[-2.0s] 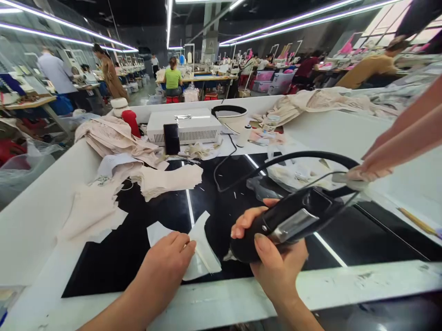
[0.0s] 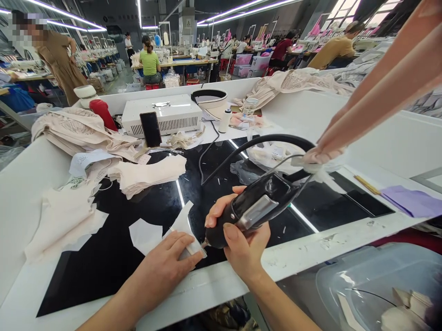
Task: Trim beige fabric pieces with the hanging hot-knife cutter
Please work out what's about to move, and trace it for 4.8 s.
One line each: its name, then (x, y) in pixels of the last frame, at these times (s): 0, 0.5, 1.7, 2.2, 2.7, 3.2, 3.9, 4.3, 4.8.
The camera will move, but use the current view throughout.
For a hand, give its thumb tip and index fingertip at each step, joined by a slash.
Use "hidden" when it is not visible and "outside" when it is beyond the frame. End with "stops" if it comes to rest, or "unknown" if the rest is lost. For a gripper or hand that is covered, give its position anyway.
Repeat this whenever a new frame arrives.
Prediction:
black hot-knife cutter: (251, 209) (249, 202) (246, 211) (242, 203) (228, 197) (228, 199) (231, 203) (232, 198) (225, 192)
pale fabric piece: (171, 234) (171, 235) (176, 257) (176, 254) (176, 253) (179, 258) stops
left hand: (188, 257)/(203, 253) (188, 257)/(204, 253) (184, 254)/(193, 244) (186, 265)/(196, 248) (186, 267)/(195, 248) (181, 241)/(190, 235) (177, 253)/(187, 239) (179, 259)/(188, 242) (179, 259)/(189, 241)
right hand: (225, 220)/(235, 194) (221, 212)/(232, 189) (218, 224)/(228, 195) (215, 216)/(226, 189) (201, 207)/(216, 187) (200, 210)/(215, 188) (200, 210)/(217, 189) (202, 209)/(216, 186) (196, 199)/(209, 182)

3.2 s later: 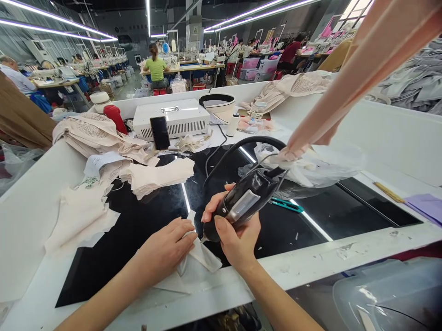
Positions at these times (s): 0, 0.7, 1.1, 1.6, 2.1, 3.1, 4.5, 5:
black hot-knife cutter: (239, 202) (240, 204) (237, 200) (226, 194) (220, 186) (265, 164) (272, 170) (272, 170)
pale fabric piece: (189, 260) (187, 261) (188, 261) (188, 260) (188, 260) (196, 253) (195, 268) (210, 269)
teal thread snips: (286, 205) (286, 205) (286, 205) (286, 205) (286, 205) (286, 205) (291, 235) (248, 265)
left hand: (190, 243)/(199, 238) (186, 255)/(196, 242) (188, 262)/(197, 245) (188, 262)/(197, 244) (189, 263)/(198, 245) (189, 232)/(193, 239) (207, 253)/(202, 260) unknown
right hand: (212, 212)/(227, 191) (212, 212)/(228, 192) (215, 211)/(228, 189) (209, 201)/(220, 185) (204, 195)/(216, 179) (237, 187)/(238, 170) (280, 234)/(278, 228) (223, 276)/(226, 273)

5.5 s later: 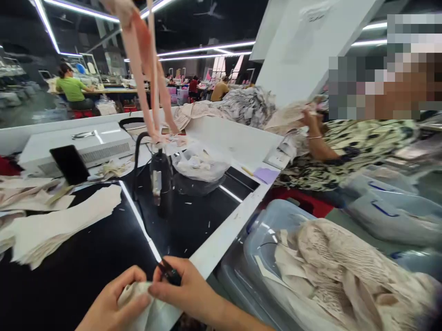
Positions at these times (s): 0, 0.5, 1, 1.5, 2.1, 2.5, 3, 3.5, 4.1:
pale fabric piece: (139, 303) (126, 315) (130, 317) (131, 314) (132, 314) (134, 310) (135, 308) stops
teal thread snips: (168, 271) (163, 271) (157, 288) (155, 286) (156, 286) (158, 285) (156, 285) stops
left hand: (152, 287)/(139, 300) (150, 290)/(143, 295) (151, 295)/(149, 297) (148, 294)/(148, 298) (148, 292)/(149, 298) (148, 291)/(150, 295) stops
right hand: (141, 294)/(156, 291) (172, 272)/(159, 268) (162, 287)/(150, 292) (162, 282)/(153, 292) (161, 283)/(156, 293) (163, 281)/(156, 293) (162, 282)/(154, 291) (158, 284)/(153, 292) (157, 284)/(153, 293)

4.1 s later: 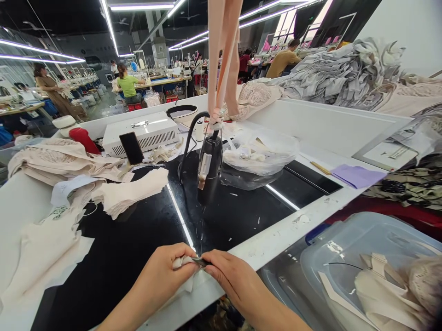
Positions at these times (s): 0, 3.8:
pale fabric piece: (185, 274) (148, 239)
teal thread snips: (202, 261) (236, 205)
left hand: (195, 264)/(198, 270) (113, 235)/(111, 243)
right hand: (204, 262)/(198, 269) (178, 225)/(173, 228)

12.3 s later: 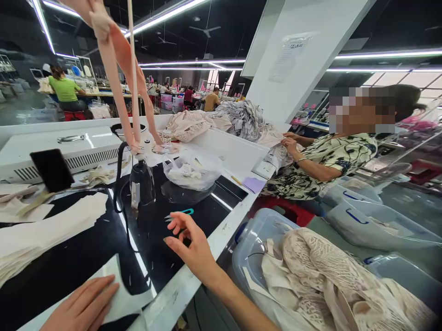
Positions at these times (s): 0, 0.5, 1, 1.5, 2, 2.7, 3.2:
black hot-knife cutter: (142, 191) (136, 198) (140, 202) (137, 197) (129, 195) (123, 200) (119, 199)
pale fabric piece: (95, 296) (108, 295) (98, 303) (87, 311) (85, 311) stops
right hand: (164, 237)/(168, 215) (106, 228)/(131, 182) (113, 224)/(141, 184) (123, 213)/(136, 198) (120, 212)/(132, 199) (115, 218)/(129, 194) (113, 217)/(126, 194)

